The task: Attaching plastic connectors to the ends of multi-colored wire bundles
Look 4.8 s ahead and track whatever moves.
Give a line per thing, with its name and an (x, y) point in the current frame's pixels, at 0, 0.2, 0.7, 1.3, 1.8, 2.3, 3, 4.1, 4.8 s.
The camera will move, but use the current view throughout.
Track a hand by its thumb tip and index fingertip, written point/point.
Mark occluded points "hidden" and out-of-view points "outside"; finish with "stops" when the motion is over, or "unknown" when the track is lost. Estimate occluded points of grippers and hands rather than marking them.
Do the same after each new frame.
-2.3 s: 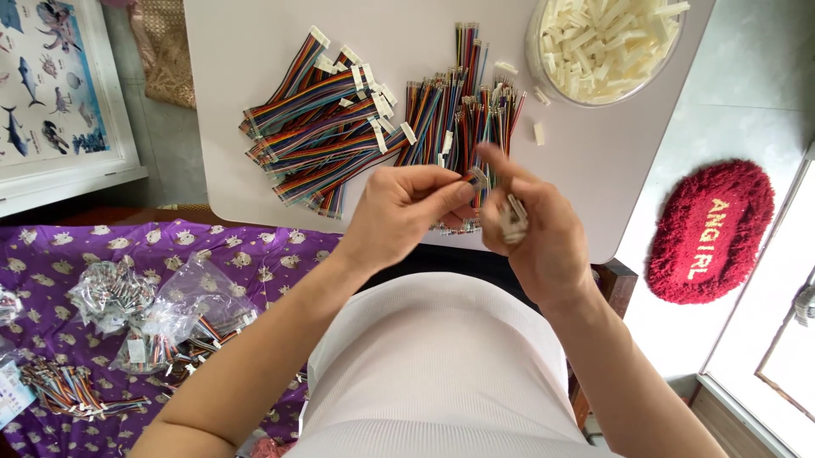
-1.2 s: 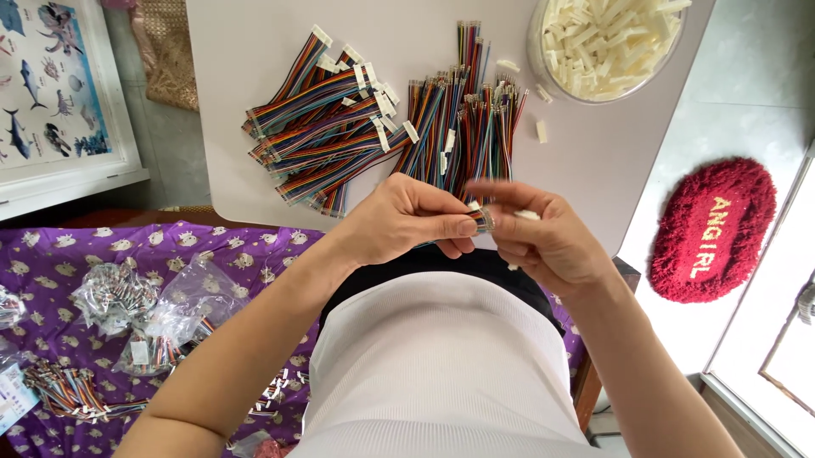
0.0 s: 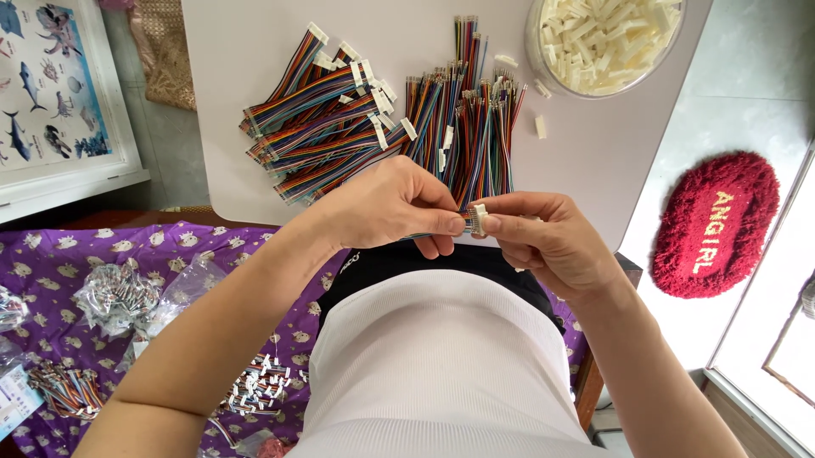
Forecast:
multi-colored wire bundle: (418, 235) (421, 235) (404, 246) (455, 222) (442, 203) (396, 202) (305, 99) stops
multi-colored wire bundle: hidden hidden hidden hidden hidden hidden hidden (447, 175) (448, 238)
white plastic connector: (479, 219) (477, 219) (469, 226) (474, 221) (476, 203) (478, 198) (356, 73) stops
handful of white plastic connectors: (520, 266) (515, 266) (523, 232) (524, 229) (521, 220) (510, 232) hidden hidden hidden
left hand: (463, 232)/(464, 238) (463, 232)/(465, 237) (460, 236)/(463, 243) (460, 225)/(456, 244) (460, 207)/(452, 222) (452, 208)/(443, 206) (403, 153)/(399, 148) (449, 110)/(466, 107) (502, 208)/(505, 211)
right hand: (492, 224)/(478, 202) (489, 224)/(478, 205) (468, 231)/(469, 212) (471, 229)/(474, 212) (475, 208)/(473, 196) (481, 202)/(472, 192) (473, 223)/(478, 224) (462, 258)/(454, 257) (520, 165)/(505, 179)

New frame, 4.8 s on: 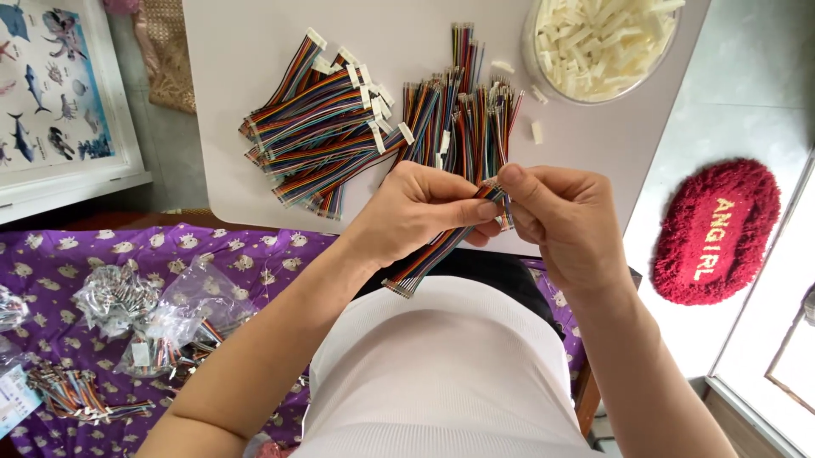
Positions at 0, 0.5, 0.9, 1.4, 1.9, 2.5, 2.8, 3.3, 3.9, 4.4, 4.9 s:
multi-colored wire bundle: (443, 242) (439, 241) (437, 239) (436, 242) (426, 251) (423, 243) (435, 248) (464, 219) (416, 240) stops
white plastic connector: hidden hidden hidden hidden hidden (487, 192) (478, 188) (467, 208) (482, 223) stops
white plastic connector: hidden hidden hidden hidden hidden (486, 224) (511, 132) (586, 124) stops
handful of white plastic connectors: hidden hidden (524, 228) (527, 228) (507, 252) (498, 194) (491, 212) hidden hidden hidden hidden
left hand: (497, 212)/(500, 215) (488, 213)/(492, 211) (486, 212)/(490, 210) (485, 213)/(488, 214) (488, 223)/(488, 224) (465, 217)/(475, 219) (475, 219)/(487, 217) (468, 228)/(477, 224) (471, 236)/(468, 240) (472, 235)/(469, 242) (465, 234)/(467, 241)
right hand: (516, 169)/(500, 183) (509, 167)/(493, 195) (509, 175)/(485, 202) (517, 182)/(489, 195) (497, 185)/(481, 193) (498, 202)/(476, 164) (489, 200)/(471, 166) (475, 214)/(462, 196) (492, 223)/(477, 212) stops

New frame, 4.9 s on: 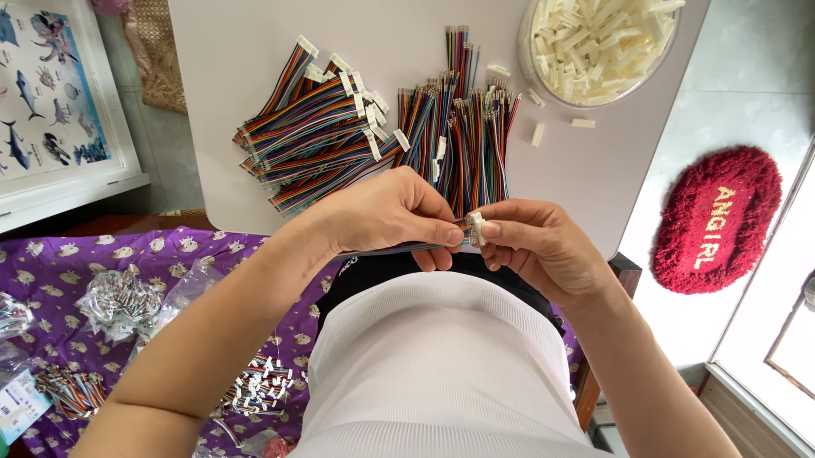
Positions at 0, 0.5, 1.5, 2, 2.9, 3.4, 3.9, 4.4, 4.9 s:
multi-colored wire bundle: (405, 247) (395, 250) (399, 255) (439, 254) (302, 150) (308, 147) stops
multi-colored wire bundle: hidden hidden hidden hidden hidden (489, 167) (479, 179) (463, 173) (460, 245)
white plastic connector: (476, 228) (473, 237) (467, 234) (462, 251) (364, 146) (367, 134) stops
handful of white plastic connectors: hidden hidden (505, 234) (500, 247) hidden hidden hidden (524, 251) (518, 225)
left hand: (460, 242)/(462, 248) (453, 249)/(457, 255) (451, 248)/(457, 250) (440, 256)/(445, 271) (341, 159)/(360, 175) (476, 217)/(467, 219) (499, 233)/(510, 217) (492, 204)/(498, 197) (512, 220)/(513, 215)
right hand: (491, 230)/(475, 216) (482, 243)/(471, 221) (473, 236)/(468, 224) (464, 251)/(463, 236) (504, 204)/(493, 205) (486, 210)/(494, 204) (498, 232)/(492, 230) (481, 247)/(487, 248) (522, 176)/(494, 192)

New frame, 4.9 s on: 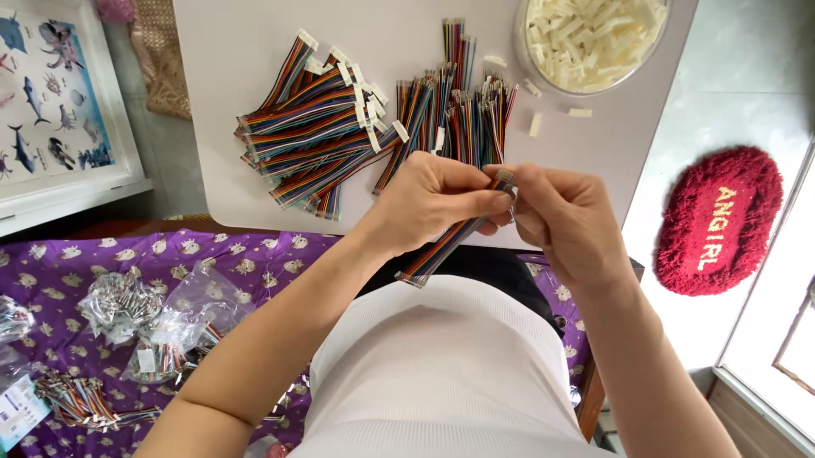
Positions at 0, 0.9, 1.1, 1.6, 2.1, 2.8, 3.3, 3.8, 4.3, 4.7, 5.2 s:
multi-colored wire bundle: (456, 232) (468, 193) (474, 206) (485, 237) (412, 237) (411, 239) (408, 239) (423, 241) (431, 242) (462, 234) (451, 213)
white plastic connector: hidden (515, 189) (502, 193) (485, 215) (488, 225) (485, 228) (484, 226) (482, 225) (477, 229) (475, 235) (477, 212)
handful of white plastic connectors: (513, 210) (520, 216) (514, 228) (505, 253) (514, 253) (526, 253) hidden hidden hidden hidden hidden
left hand: (508, 205)/(509, 201) (479, 193)/(488, 193) (474, 216)/(487, 217) (483, 247)/(495, 240) (470, 240)/(471, 239) (467, 242)/(475, 237) (465, 237)/(475, 236) (470, 238)/(474, 241) (470, 240)/(472, 242) (463, 243)/(462, 258) (464, 215)/(456, 226)
right hand: (516, 161)/(489, 178) (519, 191)/(500, 150) (511, 197)/(497, 183) (491, 228)/(474, 216) (498, 229)/(483, 214) (498, 230)/(482, 214) (494, 231)/(483, 214) (488, 230)/(485, 214) (480, 233)/(481, 220) (473, 240)/(471, 227) (475, 215)/(475, 204)

